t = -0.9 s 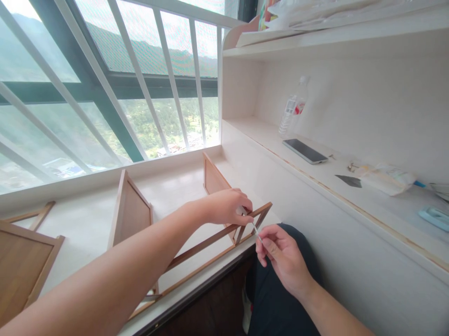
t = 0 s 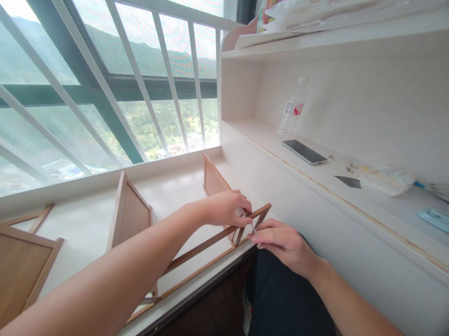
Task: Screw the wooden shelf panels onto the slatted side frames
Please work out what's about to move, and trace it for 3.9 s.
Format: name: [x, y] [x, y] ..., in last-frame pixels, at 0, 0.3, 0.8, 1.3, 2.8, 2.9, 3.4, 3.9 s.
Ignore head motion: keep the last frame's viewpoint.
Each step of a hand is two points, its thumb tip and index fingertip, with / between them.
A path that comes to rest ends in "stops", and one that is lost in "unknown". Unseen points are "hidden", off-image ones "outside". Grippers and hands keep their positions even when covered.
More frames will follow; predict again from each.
silver hex key: [254, 229] [256, 228] [255, 232] [257, 234] [257, 235] [253, 238] [242, 229] hidden
slatted wooden side frame: [203, 245] [203, 247] [204, 247] [203, 247] [191, 254] [188, 254] [188, 263] [193, 268]
right hand: [261, 245]/[252, 242] [259, 243]/[258, 243] [264, 236]/[265, 229] [261, 241]/[262, 238] [254, 241]/[250, 235] [256, 234]/[252, 243] [248, 231]/[244, 231] [240, 241]/[254, 252]

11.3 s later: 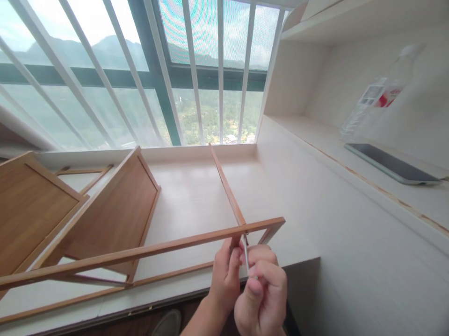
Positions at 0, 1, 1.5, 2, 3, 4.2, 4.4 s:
silver hex key: [246, 256] [255, 263] [259, 262] [259, 257] [253, 258] [252, 254] [251, 253]
left hand: [239, 245]/[247, 253] [252, 250]/[231, 234] unknown
right hand: [258, 284]/[249, 280] [267, 287]/[262, 284] [273, 283]/[267, 282] [273, 274]/[264, 276] [266, 276]/[261, 274] [263, 273]/[257, 271] [261, 271]/[256, 269]

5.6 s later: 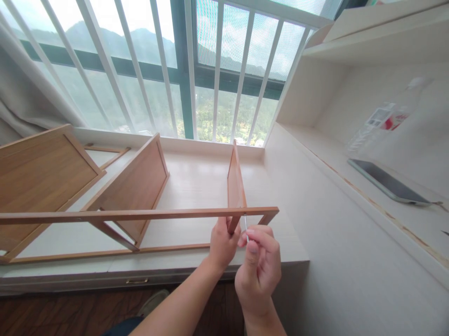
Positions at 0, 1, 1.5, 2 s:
right hand: [253, 246]/[247, 236] [248, 244]/[244, 245] [244, 246]/[243, 248] [238, 245]/[237, 250]

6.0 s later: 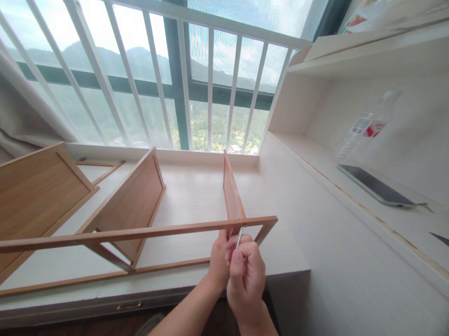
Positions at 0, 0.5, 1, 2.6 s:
silver hex key: [239, 240] [239, 240] [209, 253] [208, 253]
right hand: [239, 255]/[233, 266] [238, 257]/[232, 268] [205, 260]/[208, 277] [206, 267]/[208, 284]

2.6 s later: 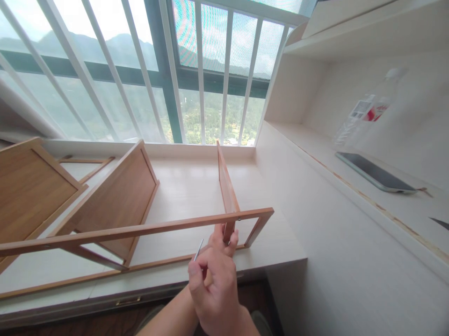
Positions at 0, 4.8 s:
small wooden shelf panel: [227, 186] [235, 194]
left hand: [235, 232]/[230, 227] [239, 256]/[239, 247]
right hand: [196, 265]/[199, 283] [230, 262]/[235, 275]

